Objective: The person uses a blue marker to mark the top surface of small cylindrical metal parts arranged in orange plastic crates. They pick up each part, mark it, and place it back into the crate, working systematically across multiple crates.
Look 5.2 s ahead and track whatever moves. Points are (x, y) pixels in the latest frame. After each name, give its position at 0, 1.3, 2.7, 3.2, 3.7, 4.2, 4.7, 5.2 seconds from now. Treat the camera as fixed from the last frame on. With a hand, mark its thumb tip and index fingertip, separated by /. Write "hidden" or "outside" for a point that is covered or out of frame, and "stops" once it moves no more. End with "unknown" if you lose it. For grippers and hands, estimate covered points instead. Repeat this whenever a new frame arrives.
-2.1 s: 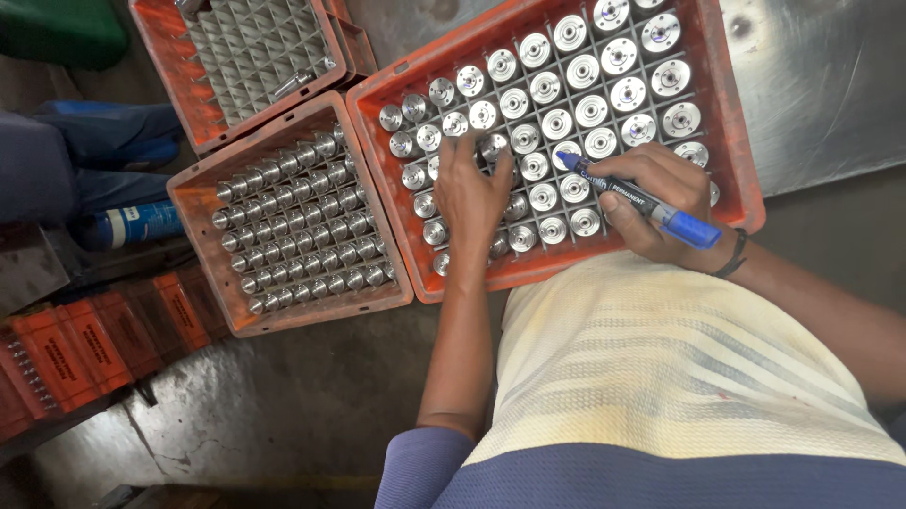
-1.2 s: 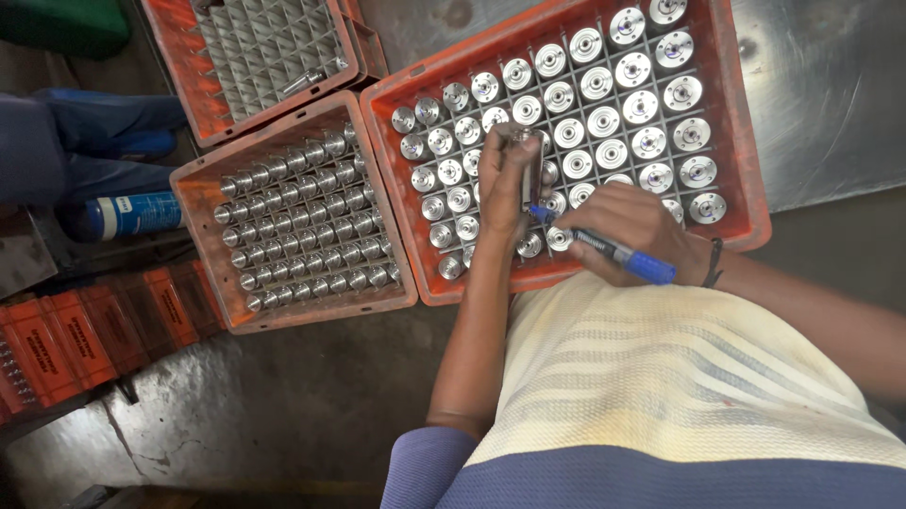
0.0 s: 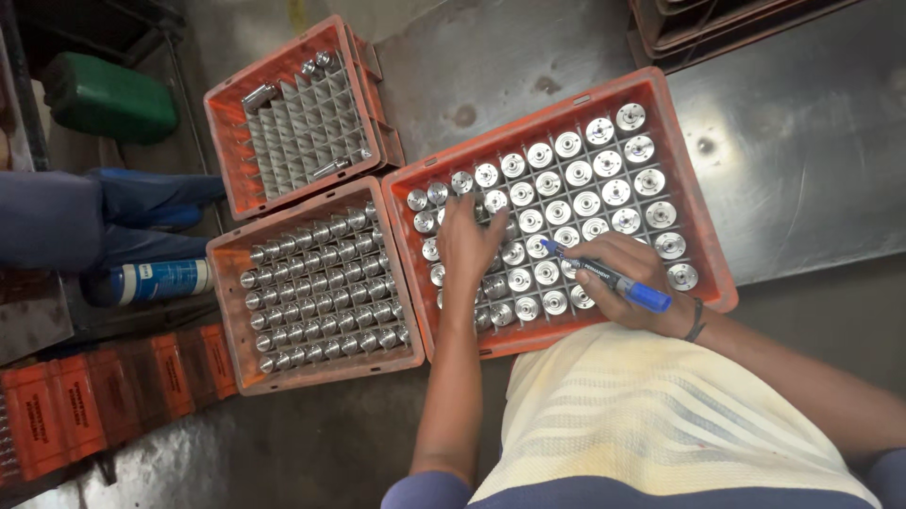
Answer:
blue marker: (606, 276) (599, 277) (585, 295) (599, 271) (577, 279) (576, 297) (590, 272) (567, 298)
metal cylinder: (487, 175) (487, 175) (512, 226) (488, 172) stops
metal cylinder: (462, 182) (462, 182) (462, 182) (464, 182) (515, 227) (502, 226) (463, 180) (463, 180)
metal cylinder: (470, 206) (470, 206) (470, 206) (470, 206) (470, 206) (470, 206) (474, 208) (506, 237)
left hand: (504, 212)/(479, 201) (506, 211)/(487, 198) (500, 203)/(507, 196) (477, 196)/(448, 182) (498, 207)/(525, 201) (494, 209)/(499, 205) (483, 221)/(455, 203) (483, 215)/(511, 210)
right hand: (579, 272)/(572, 255) (573, 277)/(565, 256) (562, 291)/(553, 276) (574, 268)/(567, 250) (554, 274)/(544, 256) (551, 293)/(543, 280) (563, 269)/(554, 254) (546, 295)/(530, 280)

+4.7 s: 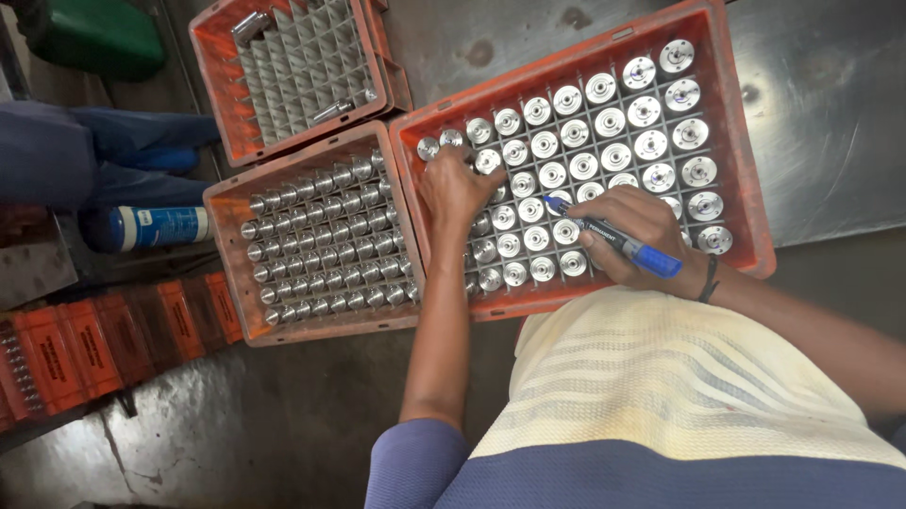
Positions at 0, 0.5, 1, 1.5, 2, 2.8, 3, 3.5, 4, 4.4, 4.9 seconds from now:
blue marker: (614, 236) (587, 263) (594, 258) (614, 237) (582, 274) (605, 241) (606, 240) (576, 271) (586, 264) (600, 246) (591, 265)
metal cylinder: (487, 161) (522, 194) (507, 190) (487, 158) stops
metal cylinder: hidden hidden hidden (490, 189) (516, 195) (494, 190) stops
metal cylinder: (467, 198) (467, 198) (467, 198) (467, 198) (467, 198) (467, 198) (464, 198) (512, 197) (494, 208) (458, 198) (471, 196)
left hand: (497, 175)/(467, 155) (497, 169)/(528, 164) (502, 170)/(504, 158) (501, 201)/(474, 182) (493, 173)/(525, 170) (484, 216)/(457, 185) (474, 206)/(451, 190) (483, 176)/(503, 170) (476, 186)/(491, 174) (459, 221)/(431, 193) (386, 214)/(417, 184)
right hand: (585, 232)/(577, 215) (564, 259)/(549, 243) (569, 256)/(559, 240) (581, 233)/(577, 216) (561, 271)/(549, 257) (575, 239)/(567, 222) (577, 238)/(569, 220) (553, 267)/(542, 252) (559, 260)/(549, 249) (570, 243)/(562, 228) (564, 260)/(552, 246)

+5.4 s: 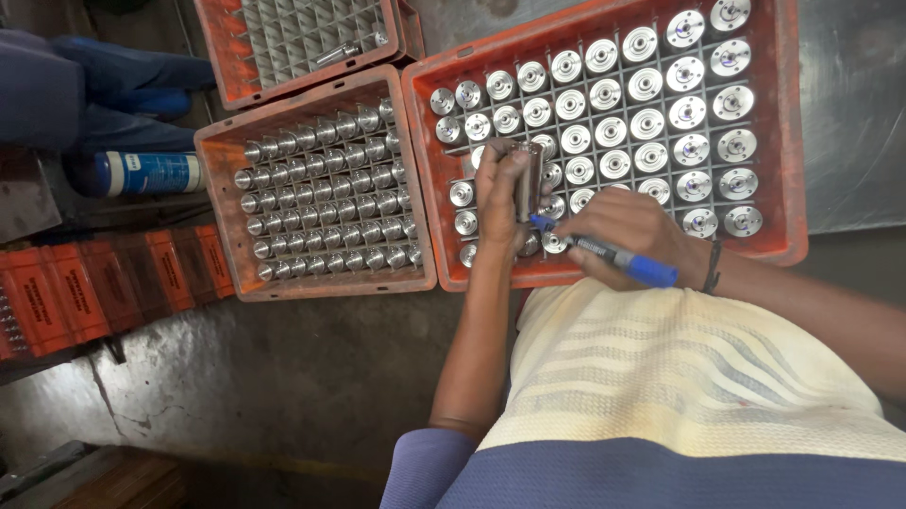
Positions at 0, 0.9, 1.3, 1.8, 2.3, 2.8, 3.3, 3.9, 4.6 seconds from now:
blue marker: (604, 250) (636, 215) (610, 230) (607, 240) (625, 217) (631, 213) (595, 249) (620, 215) (638, 210)
metal cylinder: (528, 180) (458, 165) stops
metal cylinder: (447, 129) (438, 133) (523, 170) (507, 170) (442, 138) (447, 136) stops
metal cylinder: (477, 126) (477, 126) (477, 126) (477, 126) (477, 126) (473, 126) (530, 162) (476, 136) (479, 130)
left hand: (516, 150)/(525, 142) (453, 141)/(427, 117) (502, 145)/(536, 135) (496, 141)/(512, 133) (463, 146)/(435, 122) (480, 140)/(455, 121) (499, 136)/(515, 126) (492, 136)/(464, 122) (461, 113)/(441, 81)
right hand: (577, 245)/(566, 230) (601, 211)/(595, 192) (578, 221)/(571, 207) (578, 238)/(567, 224) (592, 214)/(586, 193) (598, 210)/(593, 191) (571, 243)/(557, 227) (588, 213)/(581, 193) (605, 207)/(600, 186)

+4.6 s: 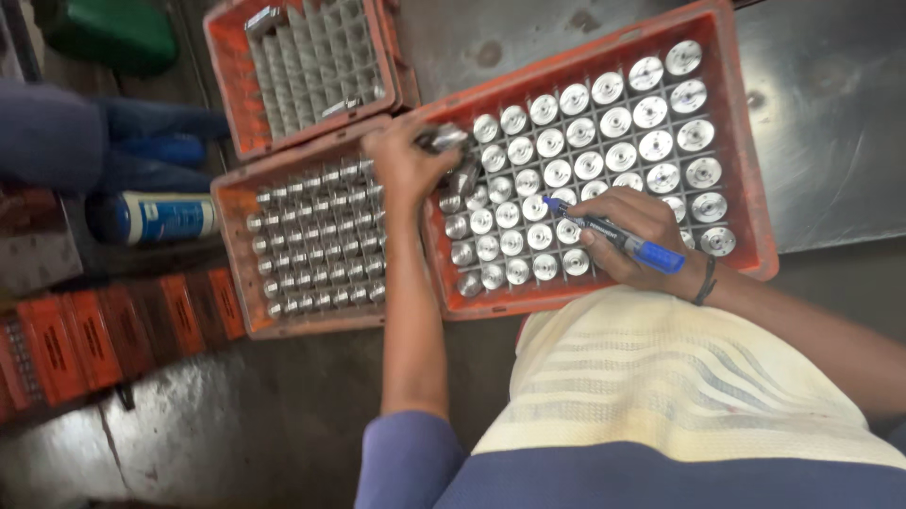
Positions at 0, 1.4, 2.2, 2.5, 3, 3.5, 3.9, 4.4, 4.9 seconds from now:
blue marker: (614, 235) (602, 238) (622, 229) (575, 270) (599, 255) (608, 239) (749, 180) (844, 203) (862, 168)
metal cylinder: hidden hidden (417, 146) (475, 183) (518, 200) (433, 144) stops
metal cylinder: (672, 208) (672, 208) (672, 208) (672, 208) (672, 208) (672, 208) (672, 208) (665, 197) (658, 187)
left hand: (452, 154)/(432, 126) (440, 154)/(422, 129) (427, 145)/(403, 126) (445, 159)/(467, 144) (516, 181)/(516, 161) (442, 163)/(417, 140) (533, 200)/(516, 182) (665, 198)/(630, 175) (664, 195)/(625, 185)
right hand: (584, 233)/(579, 214) (573, 235)/(565, 217) (590, 226)/(582, 207) (558, 267)/(542, 250) (572, 251)/(562, 236) (580, 237)/(572, 216) (716, 164)/(707, 150) (802, 192)/(785, 177) (819, 163)/(792, 147)

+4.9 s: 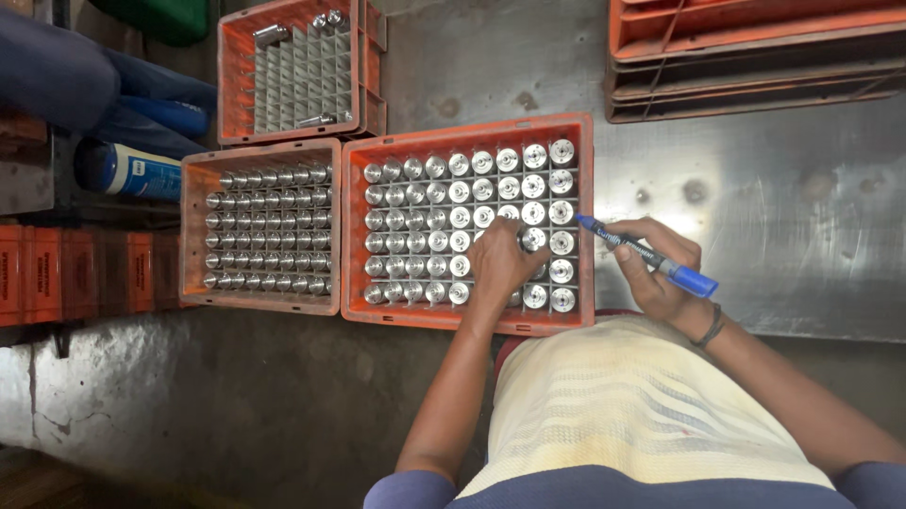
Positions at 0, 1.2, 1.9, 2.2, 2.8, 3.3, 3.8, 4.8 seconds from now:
blue marker: (647, 256) (648, 250) (592, 306) (617, 289) (643, 269) (606, 286) (637, 275) (599, 297)
metal cylinder: (531, 240) (536, 262) stops
metal cylinder: (562, 242) (562, 242) (562, 242) (562, 242) (536, 226) (532, 236) (552, 239) (564, 235)
metal cylinder: (532, 213) (532, 213) (532, 213) (532, 213) (532, 213) (532, 213) (532, 213) (538, 232)
left hand: (547, 250)/(521, 236) (535, 249)/(514, 228) (525, 220)/(526, 211) (529, 226)/(529, 221) (538, 228)/(531, 209) (527, 209)/(534, 210) (553, 247)/(542, 226) (535, 208)/(537, 206)
right hand: (617, 245)/(610, 230) (619, 241)/(612, 225) (571, 302)/(563, 287) (589, 277)/(581, 263) (612, 259)/(605, 245) (583, 279)/(575, 267) (610, 264)/(604, 251) (576, 290)/(570, 277)

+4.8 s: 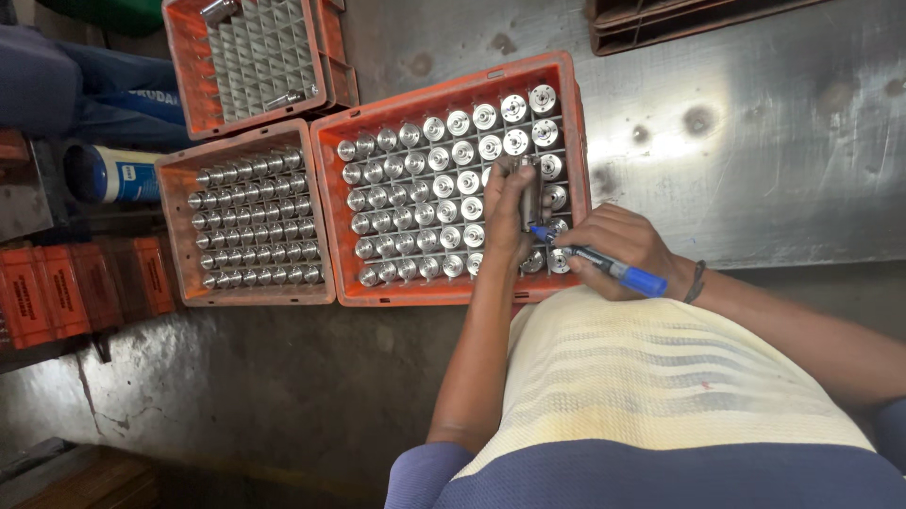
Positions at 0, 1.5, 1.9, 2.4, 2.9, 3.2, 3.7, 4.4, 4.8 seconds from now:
blue marker: (599, 260) (606, 244) (611, 243) (626, 222) (606, 221) (598, 247) (626, 220) (628, 219) (603, 239)
metal cylinder: (529, 195) hidden hidden hidden hidden hidden hidden (527, 173) hidden
metal cylinder: (549, 167) (532, 180) (528, 182) (551, 169) stops
metal cylinder: (515, 141) (515, 141) (515, 141) (517, 142) (531, 173) (528, 182) (506, 139) hidden hidden
metal cylinder: (545, 133) (545, 133) (545, 133) (545, 133) (545, 133) (545, 133) (545, 133) (543, 134) (517, 147)
left hand: (523, 168)/(526, 165) (507, 158)/(525, 146) (532, 164)/(532, 155) (535, 156)/(501, 131) (514, 143)/(543, 144) (530, 156)/(532, 153) (523, 160)/(494, 124) (554, 157)/(528, 129) (493, 121)/(521, 118)
right hand: (573, 255)/(566, 242) (578, 238)/(570, 222) (584, 237)/(574, 223) (596, 216)/(591, 200) (579, 220)/(571, 203) (574, 245)/(565, 230) (595, 214)/(590, 196) (597, 214)/(592, 194) (580, 233)/(574, 217)

